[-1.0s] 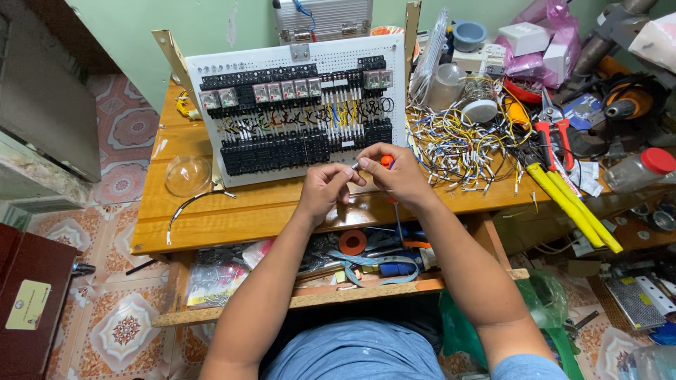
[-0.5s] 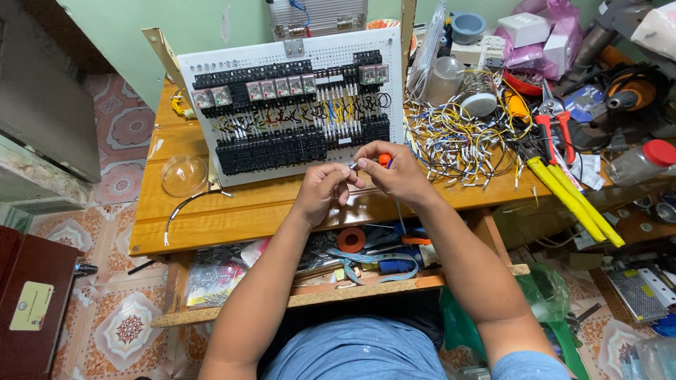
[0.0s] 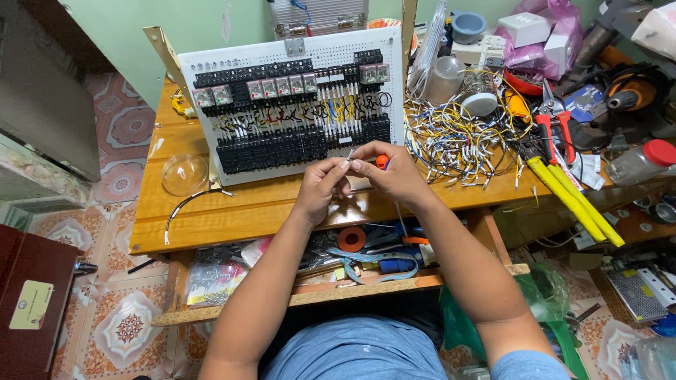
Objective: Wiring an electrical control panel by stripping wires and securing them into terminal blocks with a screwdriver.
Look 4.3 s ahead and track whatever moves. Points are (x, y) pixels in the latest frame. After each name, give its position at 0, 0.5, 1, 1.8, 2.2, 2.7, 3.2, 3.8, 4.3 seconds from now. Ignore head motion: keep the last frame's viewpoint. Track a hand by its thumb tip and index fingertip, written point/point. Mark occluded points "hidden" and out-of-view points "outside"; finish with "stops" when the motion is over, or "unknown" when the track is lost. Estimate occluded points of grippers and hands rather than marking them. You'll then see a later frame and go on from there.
orange-handled screwdriver: (382, 163) (383, 162) (381, 162) (366, 171) (367, 175) (369, 171) stops
left hand: (346, 165)/(353, 164) (354, 168)/(350, 159) (347, 159)/(347, 164) (340, 157)/(342, 156) (341, 159)/(338, 164) (343, 156)/(342, 155) (349, 162)/(339, 150) stops
right hand: (353, 162)/(354, 155) (355, 161)/(355, 158) (355, 158)/(355, 159) (340, 171)/(340, 177) (343, 176)/(348, 177) (346, 172)/(346, 171) stops

